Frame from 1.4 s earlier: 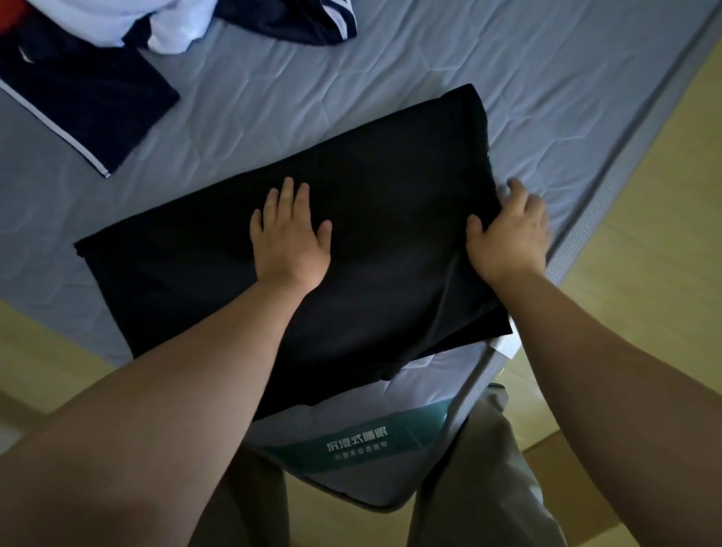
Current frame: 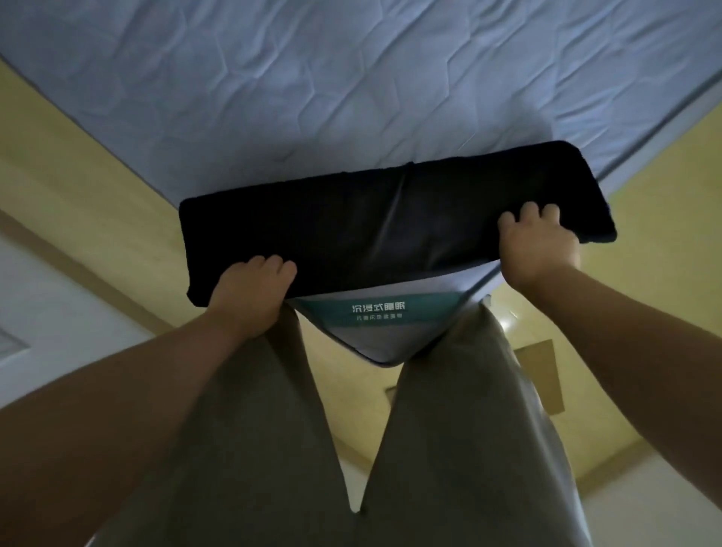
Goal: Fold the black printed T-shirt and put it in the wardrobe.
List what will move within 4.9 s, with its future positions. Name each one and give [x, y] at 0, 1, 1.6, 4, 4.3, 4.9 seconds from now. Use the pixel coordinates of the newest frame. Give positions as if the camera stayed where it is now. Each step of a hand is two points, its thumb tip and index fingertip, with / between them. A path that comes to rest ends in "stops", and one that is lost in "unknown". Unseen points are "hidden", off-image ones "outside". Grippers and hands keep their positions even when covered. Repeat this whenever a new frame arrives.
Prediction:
black printed T-shirt: [397, 226] [385, 222] [389, 193] [460, 37] [385, 84] [368, 102]
left hand: [271, 297]/[284, 279] [257, 218]/[262, 202] [241, 203]/[245, 178] outside/[389, 33] [338, 37]/[332, 37] [315, 52]/[295, 86]
right hand: [522, 248]/[518, 226] [480, 194]/[474, 170] [527, 189]/[502, 145] [375, 25]/[418, 36] [297, 97]/[312, 70] [433, 80]/[463, 99]

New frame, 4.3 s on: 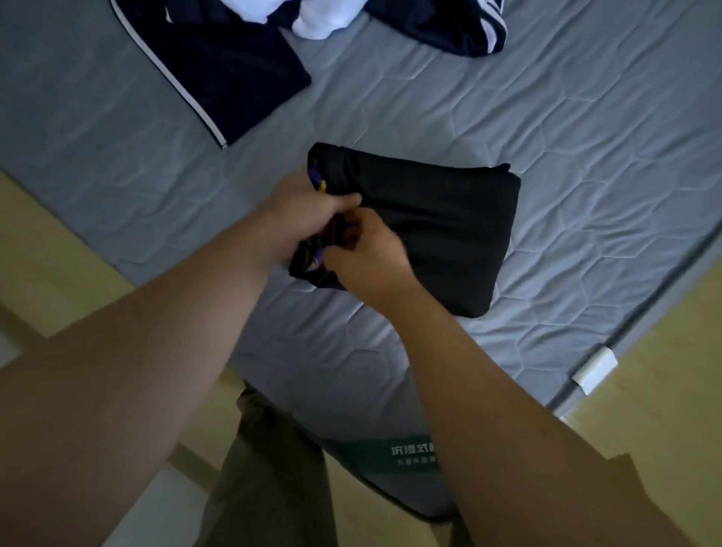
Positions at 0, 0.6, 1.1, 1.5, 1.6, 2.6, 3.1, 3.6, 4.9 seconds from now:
black printed T-shirt: [415, 226] [395, 234] [252, 281] hidden hidden hidden hidden hidden hidden
left hand: [367, 191]/[359, 188] [344, 201]/[323, 222] [12, 185]/[183, 238] unknown
right hand: [328, 249]/[342, 219] [462, 212]/[491, 221] [438, 192]/[459, 261] unknown

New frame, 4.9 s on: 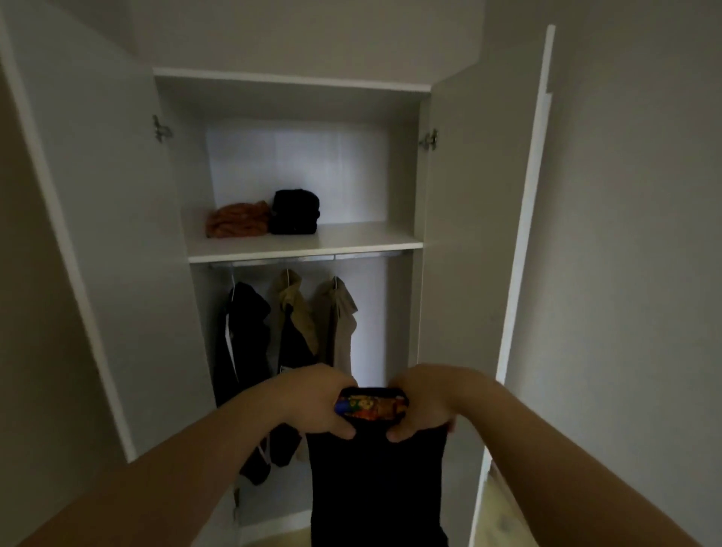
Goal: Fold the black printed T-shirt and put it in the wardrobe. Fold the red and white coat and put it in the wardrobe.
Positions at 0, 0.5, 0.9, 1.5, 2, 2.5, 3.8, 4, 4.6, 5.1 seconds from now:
black printed T-shirt: [376, 474] [349, 227] [347, 184] [342, 211] [333, 203] hidden hidden hidden hidden hidden
left hand: [355, 435]/[352, 408] [341, 207]/[343, 197] [336, 199]/[342, 181] [333, 228]/[336, 219] [361, 204]/[357, 207] [447, 307]/[441, 316] unknown
right hand: [388, 437]/[389, 406] [358, 208]/[362, 200] [355, 205]/[361, 181] [352, 230]/[352, 221] [378, 214]/[376, 211] [479, 324]/[478, 328] unknown

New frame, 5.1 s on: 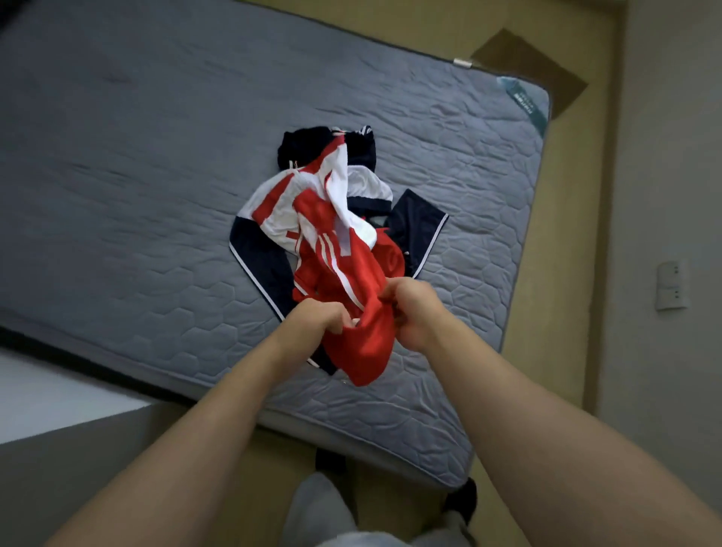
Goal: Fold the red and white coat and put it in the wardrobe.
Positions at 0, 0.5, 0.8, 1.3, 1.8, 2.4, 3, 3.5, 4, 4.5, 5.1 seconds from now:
red and white zip-up coat: [333, 259] [361, 316] [343, 327] [343, 311] [314, 310] [400, 221] [457, 122] [498, 97] outside outside [444, 22]
left hand: [345, 324]/[344, 338] [441, 311]/[453, 291] [503, 287]/[510, 296] outside unknown
right hand: [383, 303]/[372, 290] [566, 356]/[553, 361] [590, 340]/[556, 268] outside/[658, 538] outside/[715, 419] unknown

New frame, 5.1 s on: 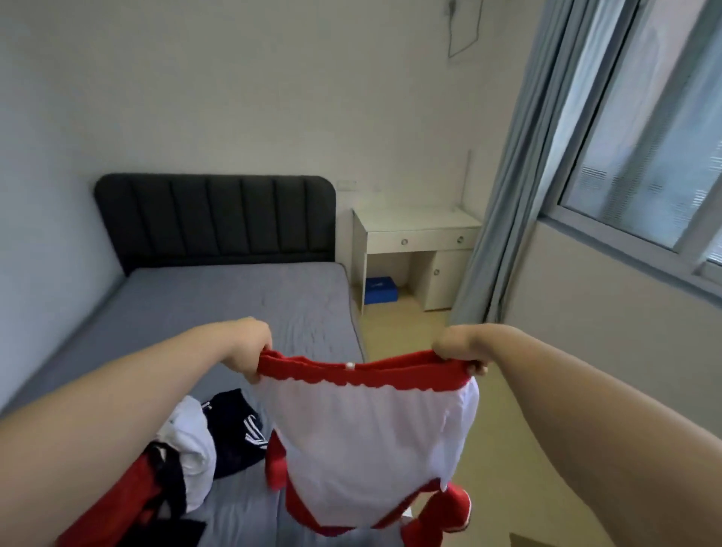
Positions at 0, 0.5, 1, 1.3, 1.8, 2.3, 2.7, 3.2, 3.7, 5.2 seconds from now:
red and white zip-up coat: [363, 440] [310, 473] [296, 291] [288, 265] [289, 446] [295, 530] outside [302, 522] [316, 491] [293, 536]
left hand: [257, 387]/[255, 372] [219, 435]/[221, 431] [221, 232]/[232, 217] [210, 277]/[219, 255] [228, 522]/[242, 497] outside outside [349, 508]/[350, 500] [367, 471]/[359, 466] outside
right hand: [444, 357]/[448, 371] [380, 428]/[407, 410] [363, 230]/[361, 232] [355, 265]/[349, 248] [350, 484]/[344, 484] outside outside [387, 460]/[383, 445] [377, 447]/[383, 450] outside

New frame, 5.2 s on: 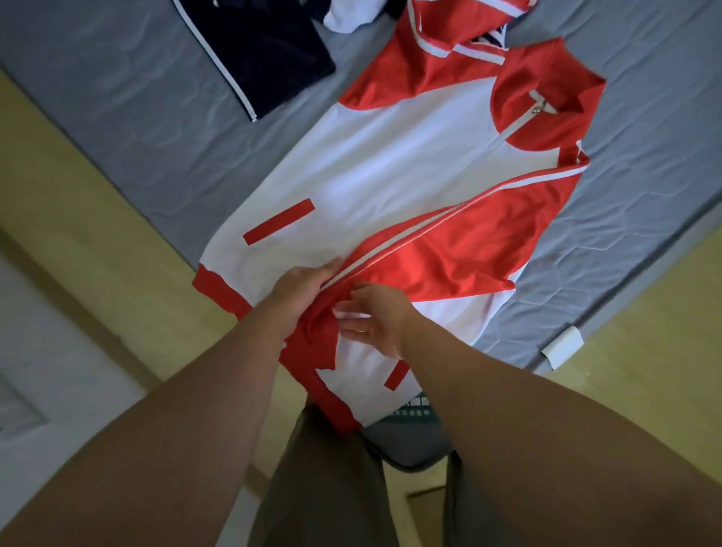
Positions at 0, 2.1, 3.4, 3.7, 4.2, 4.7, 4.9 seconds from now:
red and white zip-up coat: [406, 220] [442, 167] [391, 214] [389, 224] [397, 229] stops
left hand: [343, 253]/[339, 277] [423, 116]/[420, 109] [343, 214]/[372, 239] [380, 267]/[377, 278] [363, 359]/[363, 355] [405, 368]/[409, 366] [364, 334]/[343, 332]
right hand: [352, 299]/[342, 293] outside [366, 287]/[358, 244] [403, 298]/[399, 287] [388, 303]/[408, 293] [382, 302]/[374, 316] [387, 344]/[365, 334]

